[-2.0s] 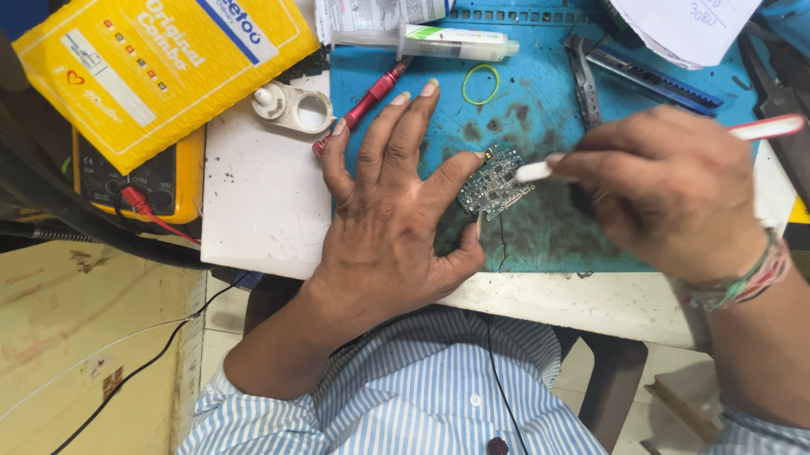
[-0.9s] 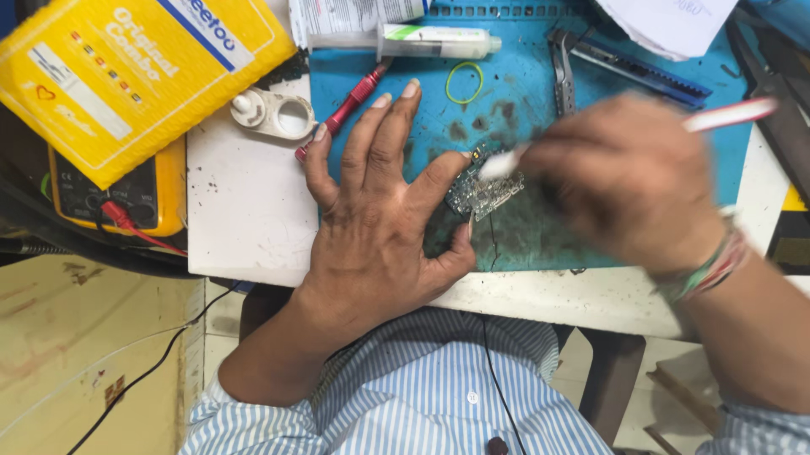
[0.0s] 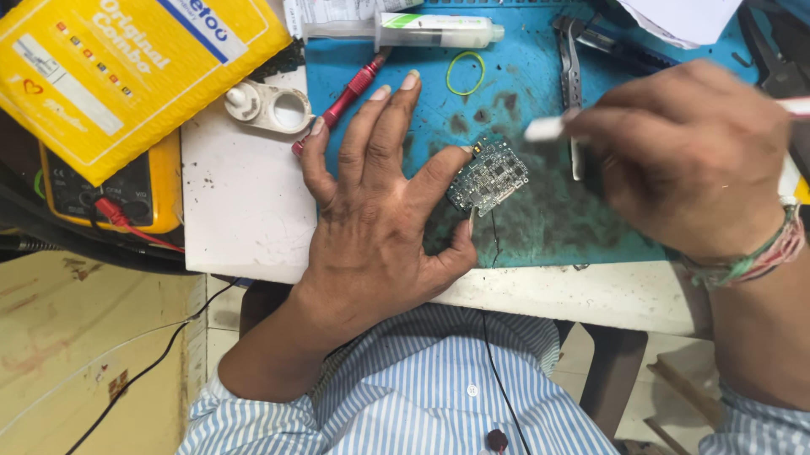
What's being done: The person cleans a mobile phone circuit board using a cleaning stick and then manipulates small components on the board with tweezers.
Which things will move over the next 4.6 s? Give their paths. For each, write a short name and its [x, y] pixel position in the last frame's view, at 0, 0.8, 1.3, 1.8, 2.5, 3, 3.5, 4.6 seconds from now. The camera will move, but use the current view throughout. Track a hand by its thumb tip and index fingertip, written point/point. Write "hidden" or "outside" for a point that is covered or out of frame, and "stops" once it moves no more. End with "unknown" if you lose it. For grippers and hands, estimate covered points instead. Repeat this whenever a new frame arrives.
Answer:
white and red cleaning brush: [547, 129] [497, 167] [485, 188] [500, 186] [505, 188] [492, 208] [496, 200] [514, 210]
right hand: [606, 155]/[580, 142] [548, 171]/[517, 157] [557, 200]/[518, 182] [569, 196]/[533, 185] [558, 180]/[520, 167] [557, 198]/[524, 184] [548, 195]/[517, 179] [555, 213]/[534, 198]

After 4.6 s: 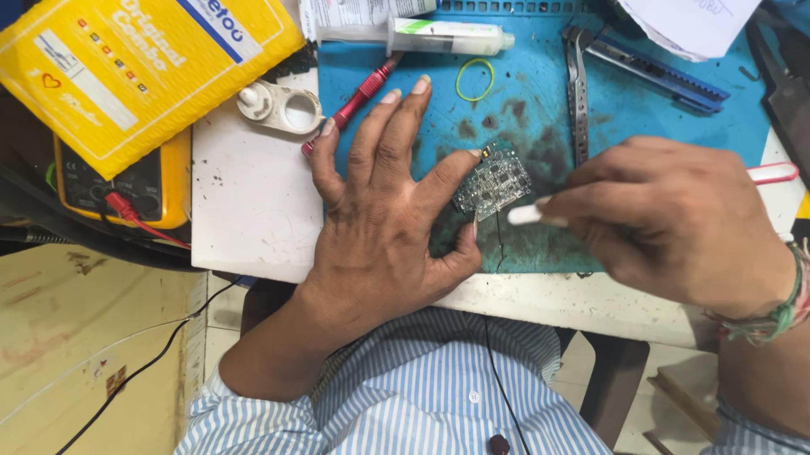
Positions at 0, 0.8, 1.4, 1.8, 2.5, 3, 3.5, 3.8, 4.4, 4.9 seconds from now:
white and red cleaning brush: [525, 215] [542, 181] [492, 209] [507, 205] [488, 205] [488, 200] [558, 143] [550, 148] [547, 144] [531, 165]
small phone circuit board: [492, 182] [498, 191] [488, 196] [487, 196] [483, 198] [483, 197] [483, 195] [480, 190] [465, 179] [474, 193]
left hand: [469, 231]/[469, 163] [478, 242]/[469, 176] [480, 243]/[468, 182] [481, 243]/[470, 183] [478, 248]/[466, 182] [478, 248]/[468, 185] [491, 232]/[460, 170] [491, 229]/[452, 166] [502, 271]/[471, 205] [476, 231]/[459, 195]
right hand: [566, 219]/[546, 203] [577, 196]/[574, 179] [549, 218]/[516, 199] [542, 213]/[510, 200] [540, 213]/[509, 198] [552, 221]/[520, 211] [584, 152]/[595, 142] [572, 157]/[585, 145] [569, 153]/[581, 142] [551, 174]/[562, 160]

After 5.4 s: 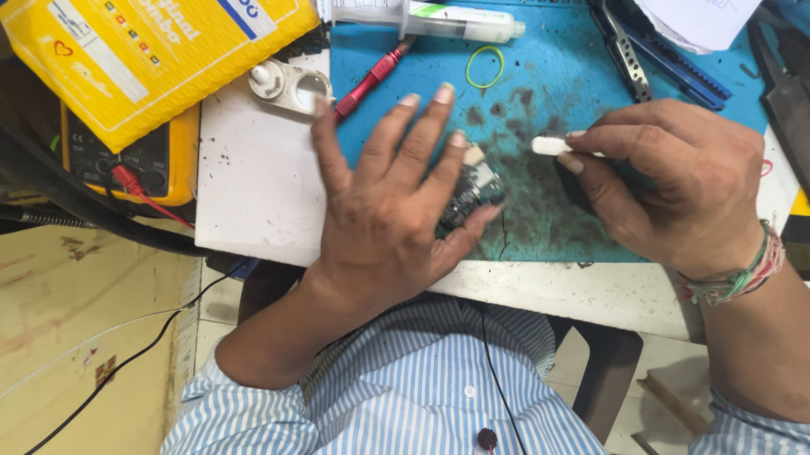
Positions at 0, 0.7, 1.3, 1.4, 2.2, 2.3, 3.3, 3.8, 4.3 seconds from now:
white and red cleaning brush: [551, 145] [516, 179] [487, 211] [506, 176] [509, 213] [506, 218] [526, 194] [516, 198] [500, 199]
small phone circuit board: [472, 187] [491, 194] [497, 191] [494, 199] [494, 193] [494, 192] [501, 198] stops
left hand: [495, 214]/[457, 144] [502, 239]/[483, 161] [495, 238]/[497, 161] [500, 238]/[498, 157] [503, 249]/[475, 158] [507, 245]/[477, 157] [505, 244]/[474, 169] [502, 242]/[477, 173] [503, 245]/[479, 174]
right hand: [569, 154]/[583, 141] [550, 204]/[537, 194] [522, 213]/[516, 196] [537, 194]/[533, 176] [549, 232]/[548, 214] [552, 227]/[552, 212] [558, 214]/[548, 198] [550, 217]/[539, 200] [552, 225]/[536, 209]

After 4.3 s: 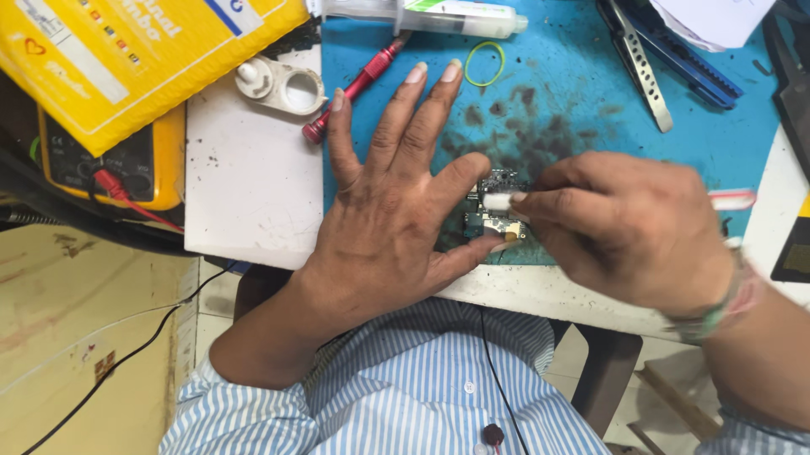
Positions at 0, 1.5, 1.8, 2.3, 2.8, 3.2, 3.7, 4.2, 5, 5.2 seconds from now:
white and red cleaning brush: [499, 201] [493, 215] [497, 199] [499, 193] [491, 209] [512, 197] [522, 216] [492, 219] [521, 227] [520, 223]
right hand: [551, 228]/[535, 211] [534, 228]/[521, 213] [538, 229]/[526, 214] [529, 230]/[518, 214] [531, 239]/[520, 226] [552, 223]/[538, 207] [565, 237]/[553, 220] [539, 239]/[528, 223] [544, 242]/[528, 220] [558, 239]/[542, 222]

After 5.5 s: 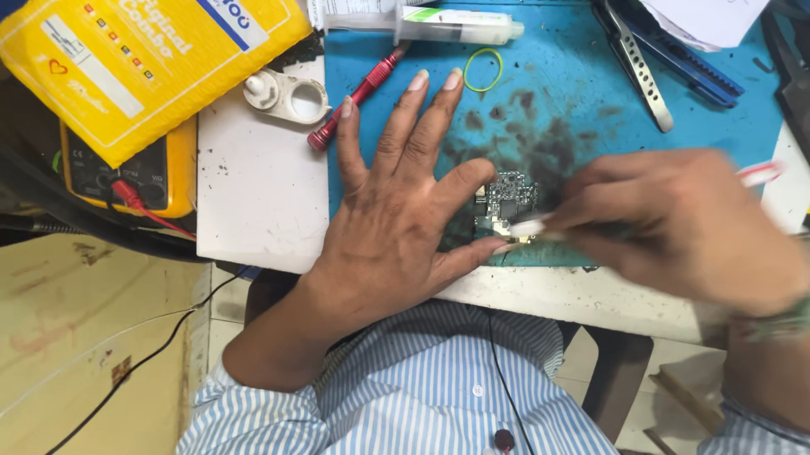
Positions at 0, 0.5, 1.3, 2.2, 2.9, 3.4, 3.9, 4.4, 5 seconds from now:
white and red cleaning brush: [528, 227] [542, 191] [520, 218] [499, 207] [495, 188] [534, 196] [519, 196] [510, 179] [515, 180]
small phone circuit board: [506, 207] [500, 211] [500, 210] [499, 212] [502, 212] [503, 217] [484, 211] [490, 212] [497, 213]
right hand: [551, 240]/[528, 221] [582, 209]/[574, 196] [570, 229]/[559, 216] [536, 215]/[528, 203] [539, 209]/[529, 194] [567, 208]/[569, 192] [555, 214]/[553, 196] [554, 188]/[538, 177] [539, 185]/[528, 168]

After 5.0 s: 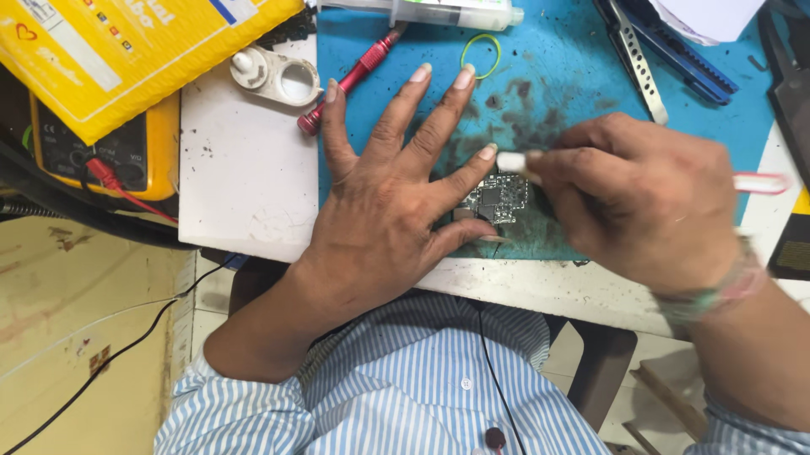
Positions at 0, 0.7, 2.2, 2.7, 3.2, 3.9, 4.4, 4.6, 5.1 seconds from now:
white and red cleaning brush: [513, 162] [510, 185] [513, 174] [507, 171] [506, 178] [510, 180] [507, 187] [515, 193] [520, 195]
right hand: [538, 167]/[527, 148] [541, 191]/[543, 179] [544, 191]/[540, 174] [541, 184]/[538, 171] [539, 191]/[537, 178] [548, 189]/[551, 172] [529, 203]/[528, 187] [542, 210]/[534, 194] [545, 205]/[547, 191]

